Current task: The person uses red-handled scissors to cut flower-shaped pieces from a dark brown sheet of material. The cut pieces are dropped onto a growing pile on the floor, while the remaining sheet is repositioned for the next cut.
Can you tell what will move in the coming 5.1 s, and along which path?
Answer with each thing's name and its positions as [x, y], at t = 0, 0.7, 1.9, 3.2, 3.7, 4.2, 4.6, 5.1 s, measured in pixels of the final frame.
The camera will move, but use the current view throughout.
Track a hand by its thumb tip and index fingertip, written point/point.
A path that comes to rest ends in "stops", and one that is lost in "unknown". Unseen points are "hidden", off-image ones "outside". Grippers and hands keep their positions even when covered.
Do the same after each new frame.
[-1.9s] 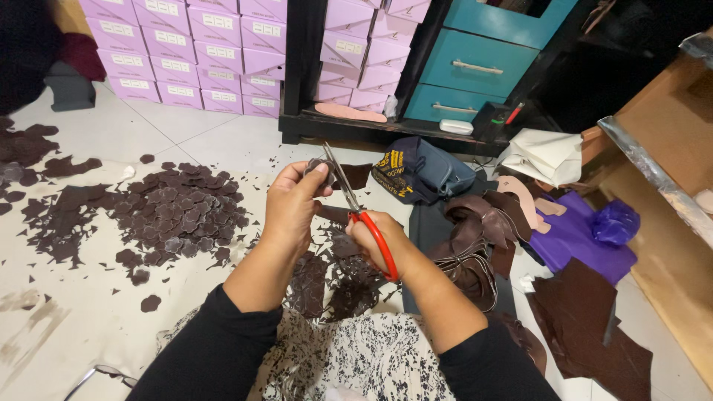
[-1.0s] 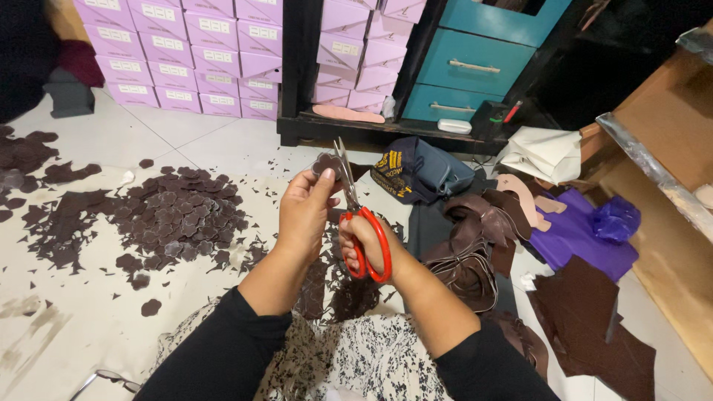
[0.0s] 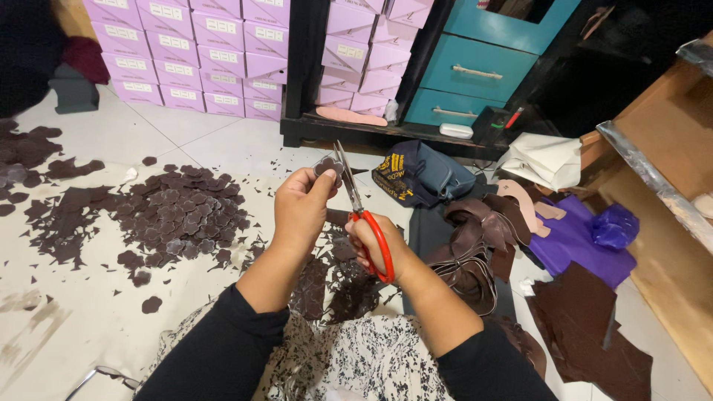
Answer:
red-handled scissors: [360, 211] [357, 214] [390, 202] [372, 201] [381, 198] [366, 209] [349, 213] [353, 207]
dark brown piece with flower outline: hidden hidden hidden [339, 212] [346, 204] [329, 178] [327, 167] [330, 166]
left hand: [331, 173]/[333, 183] [319, 170]/[321, 174] [338, 189]/[338, 194] [322, 196]/[326, 200] [337, 203]/[342, 194] [335, 183]/[327, 172] [333, 166]/[325, 164] [336, 176]/[327, 163]
right hand: [350, 225]/[360, 240] [348, 228]/[360, 244] [357, 209]/[384, 198] [351, 222]/[358, 217] [359, 215]/[360, 211] [339, 221]/[348, 224] [326, 229]/[334, 232] [332, 223]/[344, 230]

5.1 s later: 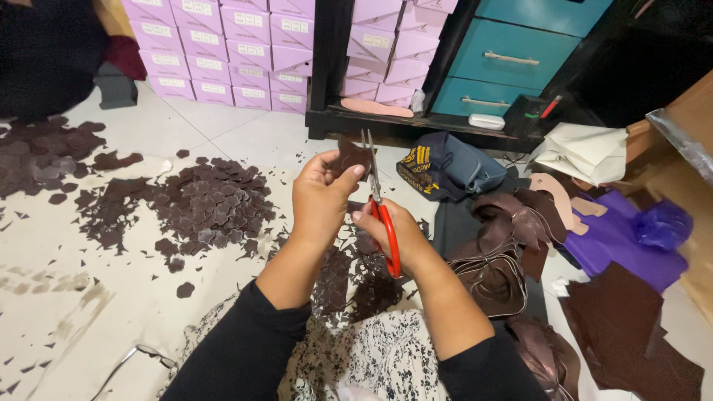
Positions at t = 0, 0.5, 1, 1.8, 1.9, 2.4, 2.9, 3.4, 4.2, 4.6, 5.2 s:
dark brown piece with flower outline: [354, 158] [339, 159] [343, 163] [337, 163] [338, 162] [338, 161] [342, 164] [340, 165] [336, 168] [336, 162] [336, 162]
left hand: [360, 168]/[351, 156] [348, 165]/[334, 151] [353, 169]/[339, 153] [346, 165]/[330, 152] [346, 165]/[333, 152] [341, 164]/[331, 150] [346, 167]/[339, 158] [345, 167]/[339, 161] [342, 167]/[336, 159] [343, 164]/[334, 157] [345, 170]/[349, 169]
right hand: [355, 216]/[367, 223] [348, 225]/[353, 233] [357, 223]/[357, 227] [356, 221]/[361, 231] [356, 220]/[361, 229] [357, 220]/[360, 229] [353, 215]/[357, 226] [353, 216]/[356, 226] [353, 216]/[365, 232] stops

